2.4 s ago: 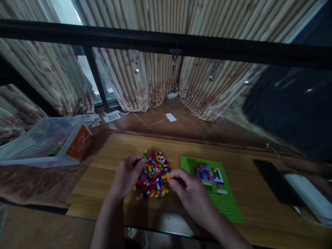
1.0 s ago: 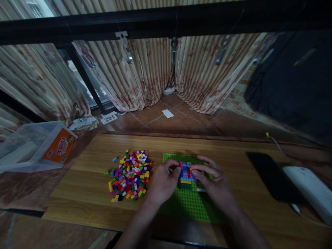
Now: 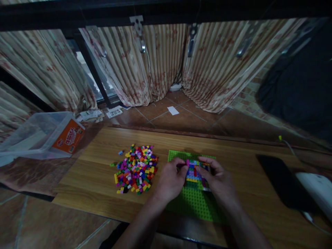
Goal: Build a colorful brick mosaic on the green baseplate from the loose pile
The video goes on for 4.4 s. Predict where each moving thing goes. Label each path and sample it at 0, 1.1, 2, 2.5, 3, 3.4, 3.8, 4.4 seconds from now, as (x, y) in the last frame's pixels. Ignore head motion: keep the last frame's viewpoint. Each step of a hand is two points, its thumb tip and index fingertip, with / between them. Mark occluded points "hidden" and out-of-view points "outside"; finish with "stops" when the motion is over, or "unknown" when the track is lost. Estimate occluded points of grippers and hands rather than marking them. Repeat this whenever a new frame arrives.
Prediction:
long yellow brick: hidden (177, 163) (208, 160) (201, 162) stops
left hand: (188, 167)/(190, 168) (165, 145)/(181, 148) (186, 162)/(184, 154) (193, 169)/(194, 153) (198, 161)/(198, 153) (200, 160)/(201, 155) (200, 161)/(202, 158) (189, 152)/(193, 150)
right hand: (196, 166)/(198, 159) (189, 174)/(187, 168) (214, 161)/(209, 161) (205, 161)/(199, 164) (205, 162)/(199, 161) (204, 160)/(198, 162) (205, 161)/(199, 161) (216, 158)/(206, 155)

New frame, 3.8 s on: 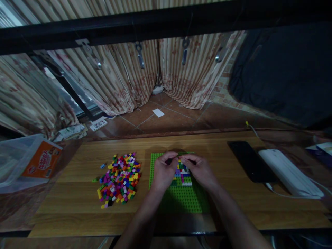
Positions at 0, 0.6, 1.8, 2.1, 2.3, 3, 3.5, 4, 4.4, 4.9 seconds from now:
small dark purple brick: hidden hidden hidden hidden hidden hidden (140, 158) (170, 162) (171, 161) (191, 153)
left hand: (178, 158)/(180, 155) (165, 152)/(171, 149) (113, 179)/(119, 174) (116, 176)/(121, 174) (117, 175)/(125, 170) (133, 166)/(139, 164) (138, 160)/(143, 160) (169, 164)/(170, 163) (171, 164)/(172, 163) (162, 159)/(163, 160)
right hand: (181, 157)/(178, 158) (191, 152)/(184, 151) unknown

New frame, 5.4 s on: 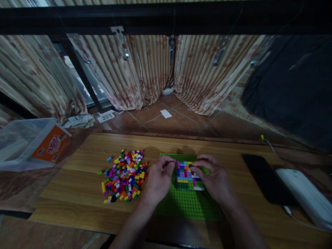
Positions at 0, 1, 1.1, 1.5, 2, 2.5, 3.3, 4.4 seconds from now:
left hand: (174, 164)/(176, 164) (175, 165)/(178, 166) (175, 165)/(178, 166) (175, 165)/(178, 166) (177, 163)/(178, 162) (190, 168)/(188, 166) (180, 166)/(181, 162) (179, 169)/(180, 162)
right hand: (193, 167)/(191, 167) (194, 162)/(192, 159) (192, 162)/(190, 160) (189, 163)/(188, 164) (202, 159)/(198, 157) (191, 167)/(187, 166) (194, 166)/(194, 167) (192, 163)/(191, 163)

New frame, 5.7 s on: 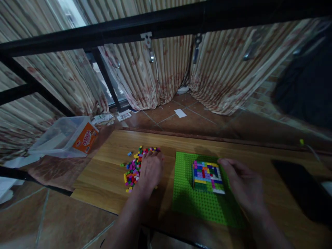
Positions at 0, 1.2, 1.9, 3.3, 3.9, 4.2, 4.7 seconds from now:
left hand: (162, 160)/(163, 162) (202, 166)/(202, 155) (197, 166)/(198, 159) (160, 158)/(164, 159) (158, 164)/(161, 165) (160, 160)/(163, 161) (210, 173)/(211, 173)
right hand: (222, 161)/(219, 162) (224, 166)/(221, 165) (215, 167)/(213, 166) (226, 160)/(222, 163) (223, 163)/(220, 163) (224, 162)/(222, 162) (211, 175)/(207, 170)

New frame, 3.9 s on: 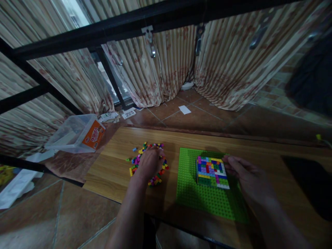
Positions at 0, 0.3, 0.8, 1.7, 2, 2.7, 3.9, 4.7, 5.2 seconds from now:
small orange brick: hidden hidden (211, 164) (222, 162) (219, 161) (222, 160) hidden hidden hidden
left hand: (161, 159)/(165, 160) (163, 156)/(166, 157) (212, 166)/(214, 167) (199, 161)/(201, 158) (199, 161)/(201, 159) (199, 162)/(202, 160) (173, 148)/(174, 143) (90, 148)/(93, 146) (97, 147)/(101, 145)
right hand: (227, 158)/(224, 158) (228, 157)/(226, 157) (213, 169)/(210, 164) (222, 162)/(219, 162) (220, 162)/(218, 160) (222, 158)/(219, 159) (190, 183)/(189, 177) (128, 180)/(134, 177) (128, 175)/(131, 176)

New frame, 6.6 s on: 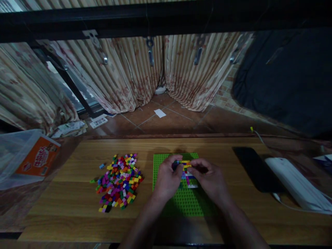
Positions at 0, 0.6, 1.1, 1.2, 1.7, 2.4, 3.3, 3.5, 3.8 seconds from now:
small yellow brick: hidden hidden hidden hidden hidden hidden hidden (141, 185) (154, 179)
left hand: (180, 165)/(183, 158) (181, 165)/(183, 158) (180, 163)/(183, 156) (177, 160)/(180, 155) (178, 162)/(181, 155) (128, 151)/(130, 147) (104, 157)/(107, 156) (129, 162)/(133, 165) (154, 173)/(156, 172)
right hand: (189, 167)/(190, 166) (188, 162)/(188, 161) (193, 158)/(188, 161) (192, 157)/(187, 160) (187, 160)/(186, 164) (150, 194)/(148, 190) (133, 200)/(135, 193) (138, 190)/(140, 184) (150, 180)/(149, 176)

